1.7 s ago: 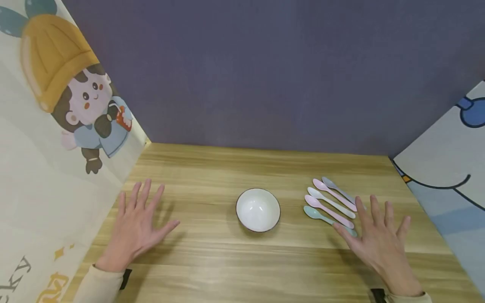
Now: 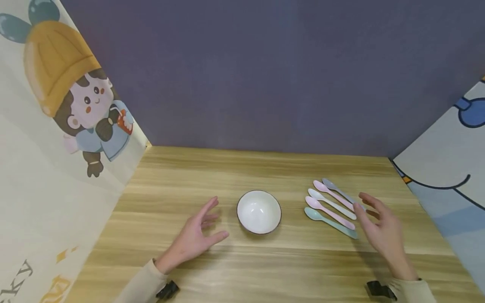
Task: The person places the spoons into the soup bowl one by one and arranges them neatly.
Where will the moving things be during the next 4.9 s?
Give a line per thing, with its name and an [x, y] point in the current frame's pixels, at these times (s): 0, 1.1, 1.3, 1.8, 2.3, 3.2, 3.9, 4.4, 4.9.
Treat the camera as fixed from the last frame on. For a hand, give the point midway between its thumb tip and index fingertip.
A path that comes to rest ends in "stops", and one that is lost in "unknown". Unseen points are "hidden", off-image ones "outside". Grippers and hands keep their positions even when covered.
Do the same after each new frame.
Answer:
left hand: [223, 215] [244, 215] [246, 214] [249, 215] stops
right hand: [364, 201] [365, 191] [364, 190] [360, 192] [357, 193] [353, 197] stops

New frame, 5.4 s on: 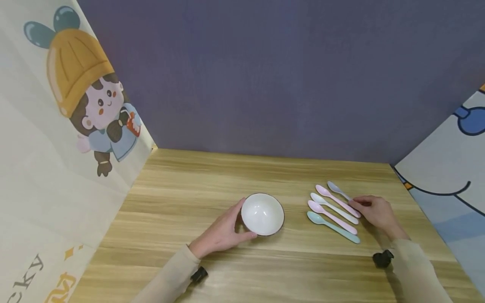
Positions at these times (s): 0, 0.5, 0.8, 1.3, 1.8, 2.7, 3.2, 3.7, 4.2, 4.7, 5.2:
gray-blue plastic spoon: [346, 197] [344, 195] [342, 195] [340, 196] [337, 199] [332, 203] [328, 204] [322, 207] [317, 209] [311, 213] [306, 215]
right hand: [356, 202] [354, 202] [350, 201] [348, 202] [346, 204] [342, 210] [338, 212] [332, 215] [328, 216] [321, 220] [318, 222]

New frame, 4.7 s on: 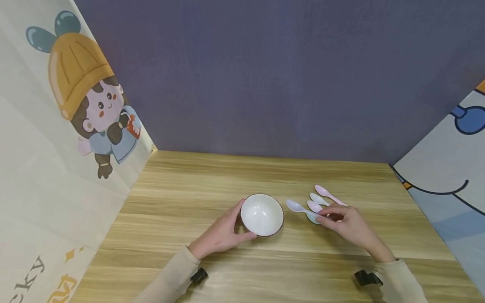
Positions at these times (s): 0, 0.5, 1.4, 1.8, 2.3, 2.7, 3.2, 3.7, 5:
gray-blue plastic spoon: [310, 213] [306, 215] [293, 220] [288, 219] [284, 217] [281, 218] [279, 220] [275, 221] [275, 221]
right hand: [320, 219] [317, 222] [301, 225] [296, 224] [291, 221] [287, 221] [284, 221] [284, 223] [295, 217]

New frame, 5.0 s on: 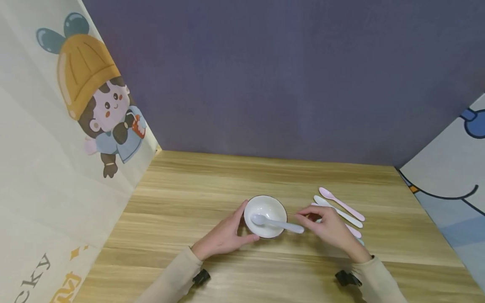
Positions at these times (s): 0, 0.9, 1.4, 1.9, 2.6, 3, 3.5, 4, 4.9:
right hand: [299, 219] [316, 210] [326, 206] [337, 204] [343, 203] [347, 202] [348, 202] stops

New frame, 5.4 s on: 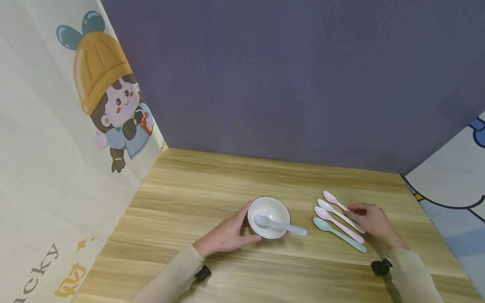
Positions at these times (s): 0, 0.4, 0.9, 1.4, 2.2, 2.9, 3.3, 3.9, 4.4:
pink plastic spoon: [345, 208] [344, 207] [343, 206] [341, 207] [336, 208] [329, 211] [325, 213] [322, 212] [317, 211]
right hand: [350, 212] [349, 211] [348, 212] [347, 213] [342, 215] [335, 218] [330, 220] [326, 220] [320, 217]

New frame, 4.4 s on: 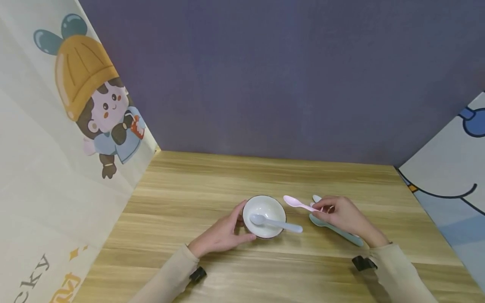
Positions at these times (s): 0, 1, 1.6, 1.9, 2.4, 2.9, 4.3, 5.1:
pink plastic spoon: [310, 209] [296, 210] [294, 212] [292, 212] [291, 213] [289, 212] [283, 213] [280, 216]
right hand: [315, 214] [305, 216] [301, 218] [300, 219] [297, 220] [296, 219] [288, 220] [283, 220]

